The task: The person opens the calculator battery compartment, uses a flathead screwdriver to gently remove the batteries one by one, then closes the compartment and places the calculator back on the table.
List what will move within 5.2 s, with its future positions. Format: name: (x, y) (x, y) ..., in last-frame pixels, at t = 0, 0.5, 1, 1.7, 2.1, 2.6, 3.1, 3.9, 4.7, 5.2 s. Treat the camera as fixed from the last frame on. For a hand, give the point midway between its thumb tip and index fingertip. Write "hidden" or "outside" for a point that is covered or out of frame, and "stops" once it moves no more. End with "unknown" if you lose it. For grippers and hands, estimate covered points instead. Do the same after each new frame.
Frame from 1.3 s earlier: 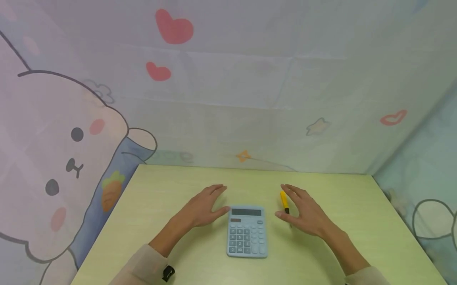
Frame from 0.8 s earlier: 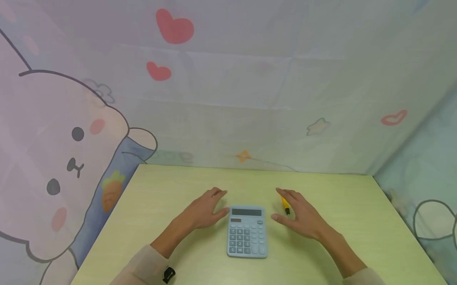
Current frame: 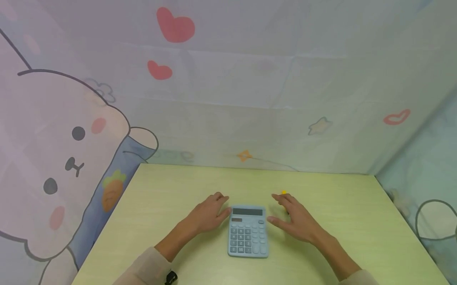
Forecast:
light blue calculator: (248, 231) (248, 231) (248, 231) (248, 231) (248, 231) (249, 231) (249, 229) (250, 219) (250, 210) (250, 208)
left hand: (228, 200) (230, 204) (230, 209) (230, 214) (232, 219) (233, 219) (233, 216) (235, 206) (235, 193) (234, 190)
right hand: (266, 202) (263, 206) (263, 211) (261, 215) (261, 215) (260, 216) (260, 213) (261, 203) (263, 195) (263, 193)

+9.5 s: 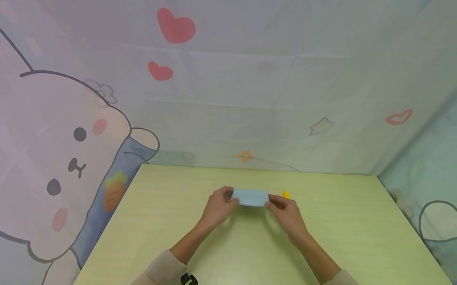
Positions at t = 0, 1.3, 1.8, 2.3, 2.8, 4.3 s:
light blue calculator: (251, 198) (250, 208) stops
left hand: (234, 191) (234, 198) (234, 201) (236, 202) stops
right hand: (262, 196) (261, 207) stops

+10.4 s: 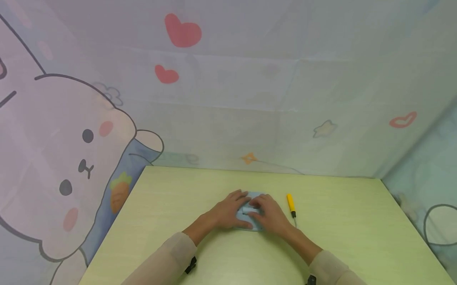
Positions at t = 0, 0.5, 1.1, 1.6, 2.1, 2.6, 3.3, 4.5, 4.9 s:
light blue battery cover: (250, 210) (251, 208) (252, 208) (253, 209) (255, 209) (257, 208) (263, 206) (270, 206) (272, 207)
right hand: (247, 205) (247, 205) (249, 204) (248, 206) (250, 206) (253, 205) (257, 203) (267, 202) (268, 202)

